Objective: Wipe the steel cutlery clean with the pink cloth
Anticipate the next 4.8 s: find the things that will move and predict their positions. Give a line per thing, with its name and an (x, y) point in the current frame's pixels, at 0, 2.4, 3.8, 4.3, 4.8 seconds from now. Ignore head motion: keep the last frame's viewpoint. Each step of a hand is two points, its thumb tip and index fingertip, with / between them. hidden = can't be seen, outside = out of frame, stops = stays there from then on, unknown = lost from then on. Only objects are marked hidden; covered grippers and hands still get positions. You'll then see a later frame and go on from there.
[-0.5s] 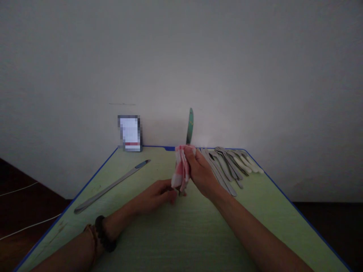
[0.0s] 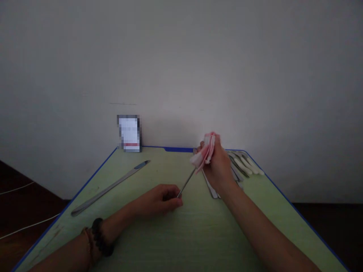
steel table knife: (196, 168) (192, 154) (184, 155) (191, 159) (183, 158)
pink and white cloth: (205, 150) (199, 141) (183, 157) (201, 145) (183, 155)
left hand: (184, 202)/(174, 205) (176, 179)/(171, 190) (176, 178)/(171, 190) (178, 186)/(170, 196) (176, 179)/(171, 189)
right hand: (219, 130)/(207, 140) (206, 112)/(202, 130) (186, 130)/(187, 143) (207, 117)/(205, 135) (187, 128)/(189, 141)

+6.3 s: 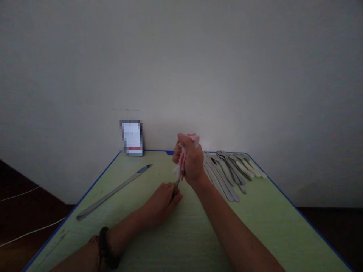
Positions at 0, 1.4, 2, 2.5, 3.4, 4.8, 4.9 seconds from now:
steel table knife: (181, 168) (183, 167) (192, 168) (184, 168) (180, 164) (187, 169) (183, 167)
pink and white cloth: (183, 156) (181, 157) (198, 144) (184, 155) (179, 161) (193, 153) (180, 164)
right hand: (178, 130)/(183, 146) (175, 134)/(181, 149) (193, 115)/(198, 134) (180, 132)/(184, 148) (174, 142)/(177, 155) (190, 130)/(193, 146) (176, 141)/(180, 155)

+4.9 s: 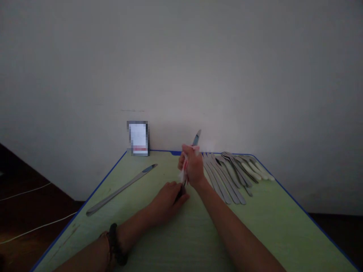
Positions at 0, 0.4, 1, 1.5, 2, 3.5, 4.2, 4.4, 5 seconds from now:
steel table knife: (188, 168) (190, 172) (195, 170) (190, 169) (193, 162) (190, 165) (184, 168) (186, 161) (195, 155)
pink and white cloth: (186, 164) (194, 154) (208, 148) (199, 156) (196, 159) (191, 157) (185, 161) (185, 167) (188, 169)
left hand: (186, 193)/(184, 198) (186, 193)/(184, 198) (188, 195)/(186, 200) (189, 195)/(185, 200) (189, 195)/(186, 198) (185, 192)/(187, 183) (184, 192)/(184, 191) (183, 193)/(186, 187) (175, 184)/(179, 183)
right hand: (183, 142)/(186, 155) (188, 131)/(193, 146) (214, 113)/(208, 140) (199, 130)/(198, 146) (193, 136)/(195, 150) (183, 135)/(190, 149) (177, 141)/(180, 157) (180, 146)/(181, 158) (185, 153)/(187, 164)

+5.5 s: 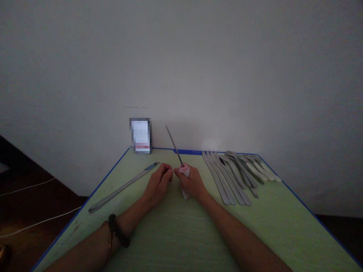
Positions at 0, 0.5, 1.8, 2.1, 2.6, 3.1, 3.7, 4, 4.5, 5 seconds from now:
steel table knife: (180, 159) (160, 181) (159, 167) (161, 165) (166, 163) (178, 169) (182, 173) (177, 173) (182, 173) (181, 174)
pink and white cloth: (184, 175) (183, 172) (184, 178) (183, 178) (196, 170) (195, 166) (192, 171) (190, 170) (186, 167) (189, 162)
left hand: (170, 170)/(171, 175) (171, 172)/(166, 187) (180, 173)/(176, 172) (179, 170)/(176, 174) (168, 164)/(168, 179) (180, 172)/(174, 189) (183, 177)/(179, 190) (181, 173)/(177, 188) (183, 177)/(179, 190) (184, 176)/(181, 189)
right hand: (175, 168)/(181, 176) (179, 168)/(181, 168) (177, 180)/(179, 182) (176, 179)/(179, 183) (199, 153)/(194, 164) (201, 154)/(199, 161) (194, 162)/(193, 161) (192, 162)/(192, 163) (192, 167)/(192, 160) (204, 157)/(200, 156)

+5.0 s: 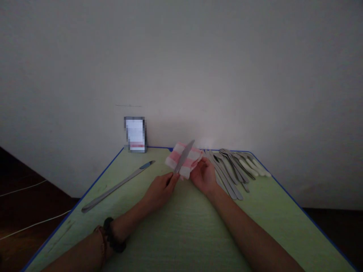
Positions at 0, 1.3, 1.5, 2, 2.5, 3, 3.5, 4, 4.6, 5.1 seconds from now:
steel table knife: (176, 172) (186, 172) (191, 171) (195, 173) (190, 170) (197, 173) (197, 176) (188, 158) (195, 168) (200, 165)
pink and white cloth: (183, 159) (184, 172) (195, 164) (206, 157) (186, 172) (200, 161) (221, 147) (182, 166) (203, 147) (216, 143)
left hand: (179, 174)/(176, 187) (176, 184)/(177, 185) (180, 182)/(180, 189) (181, 185)/(182, 191) (181, 183)/(182, 189) (184, 189)/(181, 198) (187, 192)/(177, 200) (182, 186)/(176, 197) (184, 186)/(183, 197) (183, 187)/(180, 197)
right hand: (198, 155)/(194, 154) (191, 152)/(190, 159) (207, 141)/(199, 152) (224, 130)/(213, 144) (197, 141)/(193, 156) (214, 126)/(206, 143) (236, 112)/(221, 132) (177, 155)/(174, 149) (206, 128)/(197, 131) (226, 120)/(215, 127)

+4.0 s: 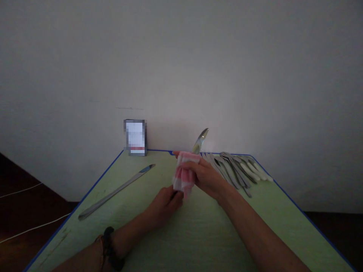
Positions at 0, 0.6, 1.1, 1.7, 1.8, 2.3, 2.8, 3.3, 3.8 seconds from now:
steel table knife: (190, 162) (196, 172) (202, 170) (190, 168) (194, 166) (203, 176) (202, 171) (203, 173) (204, 174)
pink and white cloth: (185, 171) (206, 152) (220, 147) (191, 167) (196, 164) (217, 156) (208, 164) (210, 163) (214, 160)
left hand: (184, 191)/(178, 203) (186, 191)/(184, 202) (185, 192)/(182, 202) (182, 189)/(183, 189) (182, 191)/(186, 184) (188, 205)/(194, 197) (190, 202)/(191, 201) (190, 211)/(194, 203) (191, 207)/(195, 200)
right hand: (180, 160)/(176, 153) (210, 132)/(199, 135) (230, 125)/(218, 131) (195, 149)/(190, 159) (199, 147)/(194, 155) (221, 140)/(220, 146) (208, 146)/(210, 153) (209, 145)/(211, 151) (213, 141)/(214, 148)

